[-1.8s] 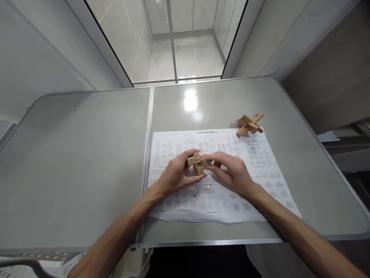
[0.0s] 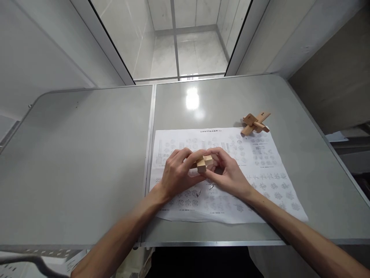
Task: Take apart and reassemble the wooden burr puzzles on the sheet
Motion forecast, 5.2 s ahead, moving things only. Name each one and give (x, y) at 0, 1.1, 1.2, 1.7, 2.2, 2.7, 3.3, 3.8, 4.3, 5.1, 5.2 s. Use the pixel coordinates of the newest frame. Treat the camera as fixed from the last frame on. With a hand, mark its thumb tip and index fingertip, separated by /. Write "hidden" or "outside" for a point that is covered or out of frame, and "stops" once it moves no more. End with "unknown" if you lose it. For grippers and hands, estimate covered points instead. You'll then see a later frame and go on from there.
light wooden block burr puzzle: (203, 163) (200, 162) (201, 163) (201, 169) (203, 173) (230, 132) (236, 128) (232, 128) stops
left hand: (207, 167)/(207, 154) (210, 181)/(208, 153) (212, 183)/(209, 153) (212, 190)/(210, 160) (213, 195)/(213, 160) (201, 158)/(200, 145) (201, 160)/(202, 152) (200, 164)/(205, 162) (200, 165)/(204, 168) (178, 143)/(182, 147) (179, 144)/(182, 148)
right hand: (199, 170)/(204, 158) (208, 164)/(204, 160) (209, 163)/(204, 161) (208, 167)/(206, 177) (209, 169)/(210, 182) (231, 136)/(229, 142) (240, 131)/(235, 137) (227, 141)/(228, 148) (228, 142)/(229, 149) stops

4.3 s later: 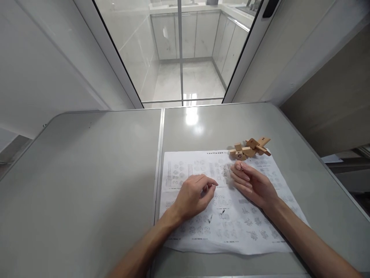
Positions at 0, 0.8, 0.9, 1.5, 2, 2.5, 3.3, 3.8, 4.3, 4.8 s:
flat wooden piece with C-shaped notch: (259, 148) (259, 148) (259, 148) (259, 148) (259, 148) (259, 148) (259, 148) (263, 146) (269, 150) (243, 163)
flat wooden piece with narrow notched waist: (259, 145) (259, 145) (259, 145) (259, 145) (259, 145) (259, 145) (259, 145) (261, 143) (269, 147) (242, 162)
flat wooden piece with closed slot: (253, 144) (253, 144) (253, 144) (253, 144) (253, 144) (253, 144) (253, 144) (256, 143) (264, 145) (243, 156)
left hand: (214, 187)/(217, 190) (193, 166)/(196, 169) (194, 166)/(196, 169) (195, 167)/(197, 169) (197, 168)/(197, 170) (198, 169)/(199, 171) (198, 170)/(200, 172) (199, 171)/(201, 173) (200, 172)/(202, 174) (202, 174)/(203, 176)
right hand: (240, 166)/(242, 172) (240, 165)/(244, 173) (240, 166)/(243, 174) (239, 166)/(243, 174) (261, 156)/(261, 171) (272, 147)/(272, 159) (273, 148)/(271, 158) (271, 148)/(267, 155) (265, 151)/(262, 154) (235, 174)/(232, 182)

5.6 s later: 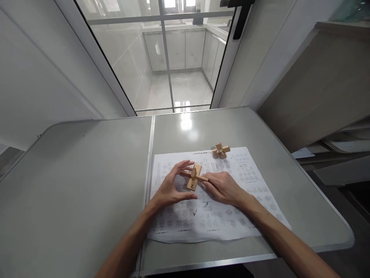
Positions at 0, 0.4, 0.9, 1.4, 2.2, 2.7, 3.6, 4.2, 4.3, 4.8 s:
flat wooden piece with C-shaped notch: (195, 177) (194, 178) (194, 178) (194, 178) (195, 179) (193, 184) (195, 190) (207, 189) (206, 190) (201, 189)
flat wooden piece with narrow notched waist: (193, 174) (191, 175) (191, 175) (191, 175) (192, 175) (190, 173) (193, 171) (192, 167) (189, 165) (177, 160)
flat wooden piece with closed slot: (194, 178) (192, 180) (194, 182) (194, 182) (194, 182) (193, 180) (195, 178) (192, 177) (189, 173) (175, 163)
left hand: (198, 200)/(191, 162) (199, 197)/(193, 164) (199, 198)/(193, 166) (199, 198)/(194, 167) (200, 197)/(194, 167) (199, 193)/(191, 165) (196, 188)/(191, 164) (193, 181)/(188, 163) (191, 178)/(186, 162) (173, 164)/(173, 157)
right hand: (204, 182)/(207, 189) (203, 182)/(198, 183) (205, 179)/(205, 182) (204, 179)/(205, 183) (204, 180)/(201, 181) (204, 184)/(203, 187) (206, 186)/(204, 189) (209, 174)/(213, 182) (206, 176)/(212, 184) (202, 177)/(203, 180)

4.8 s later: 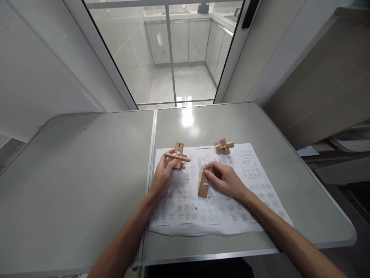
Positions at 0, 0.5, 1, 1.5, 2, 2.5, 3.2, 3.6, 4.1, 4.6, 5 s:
flat wooden piece with narrow notched waist: (179, 154) (185, 164) (191, 173) (196, 180) (197, 180) (198, 180) stops
flat wooden piece with closed slot: (177, 158) (181, 168) (185, 177) (189, 181) (190, 182) (188, 181) (192, 177) (189, 176) (189, 177) (187, 176) (186, 176)
left hand: (176, 158)/(176, 151) (183, 160)/(186, 157) (189, 164)/(193, 168) (197, 173)/(199, 177) (197, 172)/(194, 181) (196, 171)/(190, 181) (185, 170)/(197, 173) (182, 169)/(195, 170) (185, 171)/(195, 172) (186, 171)/(192, 173) (186, 169)/(191, 171)
right hand: (205, 172)/(205, 176) (205, 171)/(204, 175) (204, 176)/(204, 176) (202, 182)/(208, 185) (203, 179)/(210, 186) (204, 178)/(211, 185) (209, 175)/(213, 183) (208, 176)/(213, 184) (206, 178)/(208, 183) stops

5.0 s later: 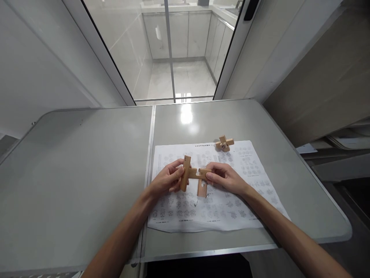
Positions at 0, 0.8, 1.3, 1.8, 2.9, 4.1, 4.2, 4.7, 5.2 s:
flat wooden piece with C-shaped notch: (202, 188) (202, 188) (202, 188) (202, 188) (202, 188) (196, 180) stops
flat wooden piece with narrow notched waist: (198, 175) (198, 173) (198, 173) (198, 170) (200, 183) (204, 183) stops
flat wooden piece with closed slot: (185, 174) (185, 173) (185, 171) (176, 166) (187, 168) (189, 172) stops
left hand: (185, 166)/(190, 168) (187, 169)/(190, 169) (186, 167)/(190, 167) (176, 159)/(181, 161) (189, 162)/(190, 162) (189, 169)/(189, 162) stops
right hand: (206, 175)/(208, 181) (206, 173)/(209, 180) (206, 173)/(209, 180) (208, 170)/(211, 178) (207, 170)/(207, 178) (205, 168)/(201, 172) (204, 167)/(201, 171) stops

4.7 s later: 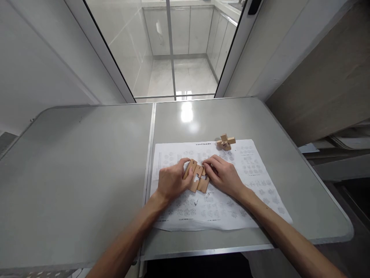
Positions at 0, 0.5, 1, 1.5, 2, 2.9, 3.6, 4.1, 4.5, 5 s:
light wooden block burr puzzle: (225, 142) (225, 142) (225, 142) (225, 142) (225, 142) (225, 142) (225, 142) (224, 144) (214, 151) (203, 163)
flat wooden piece with C-shaped notch: (197, 178) (197, 179) (197, 179) (196, 179) (182, 158) (170, 153) (170, 153) (170, 153) (166, 154) (166, 154)
flat wooden piece with narrow notched waist: (204, 181) (204, 181) (204, 182) (204, 181) (187, 160) (175, 154) (175, 154) (175, 153) (173, 151) (173, 151)
flat wooden piece with closed slot: (190, 171) (190, 172) (191, 172) (189, 171) hidden hidden hidden hidden (158, 156) (158, 156)
left hand: (190, 170)/(190, 163) (188, 170)/(189, 163) (191, 168)/(191, 163) (208, 194)/(214, 179) (191, 167)/(190, 154) (181, 159)/(178, 148) (181, 159)/(178, 148) (182, 160)/(177, 147) (184, 161)/(183, 150) (199, 178)/(197, 155)
right hand: (205, 165)/(203, 168) (205, 166)/(203, 168) (206, 164)/(203, 167) (210, 160)/(209, 161) (210, 160)/(209, 161) (217, 153)/(218, 148) (220, 152)/(224, 140) (218, 153)/(220, 144) (213, 158)/(216, 156) (214, 171)/(214, 167)

